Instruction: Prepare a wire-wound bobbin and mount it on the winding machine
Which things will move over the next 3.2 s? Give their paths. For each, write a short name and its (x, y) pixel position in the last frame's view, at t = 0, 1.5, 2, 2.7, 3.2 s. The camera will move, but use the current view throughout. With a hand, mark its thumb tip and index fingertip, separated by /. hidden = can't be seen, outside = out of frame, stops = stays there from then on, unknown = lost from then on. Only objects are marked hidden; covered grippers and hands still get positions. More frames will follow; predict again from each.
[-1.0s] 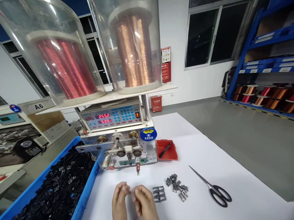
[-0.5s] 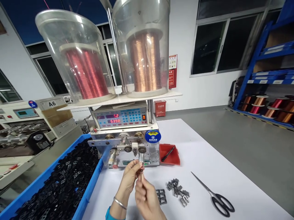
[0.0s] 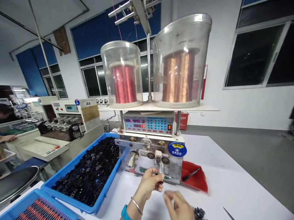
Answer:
red wire-wound bobbin: (161, 181) (161, 218) (153, 215) outside outside
left hand: (166, 172)/(158, 171) (161, 211)/(162, 207) (154, 212)/(155, 209) outside outside

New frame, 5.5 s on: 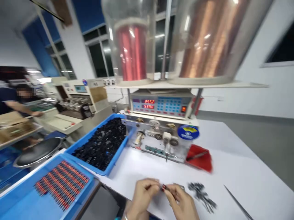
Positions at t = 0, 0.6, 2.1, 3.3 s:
red wire-wound bobbin: (164, 187) (168, 194) (171, 196) (178, 192)
left hand: (161, 187)/(162, 191) (166, 192)/(168, 198) (175, 205)/(173, 197) (182, 188)/(180, 194)
right hand: (166, 192)/(166, 196) (170, 194)/(169, 198) (174, 199)/(175, 197) (177, 193)/(177, 195)

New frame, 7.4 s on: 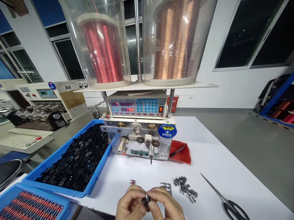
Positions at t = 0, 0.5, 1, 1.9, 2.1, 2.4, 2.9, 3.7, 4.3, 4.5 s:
empty black plastic bobbin: hidden hidden (143, 191) (151, 158) stops
small metal spindle sleeve: hidden hidden hidden (149, 192) (149, 192) (153, 168) (150, 163) stops

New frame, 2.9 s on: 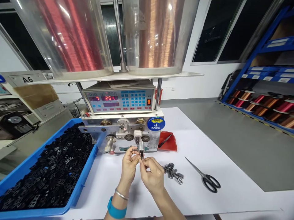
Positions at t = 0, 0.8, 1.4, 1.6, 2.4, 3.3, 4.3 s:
left hand: (141, 155)/(135, 148) (138, 159)/(134, 153) (143, 154)/(141, 158) (138, 155)/(136, 160) (140, 145)/(133, 149) (138, 148)/(133, 154) (137, 146)/(130, 150)
right hand: (143, 160)/(143, 169) (158, 151)/(153, 153) (141, 159)/(141, 167) (144, 157)/(145, 144) (144, 154)/(141, 145) stops

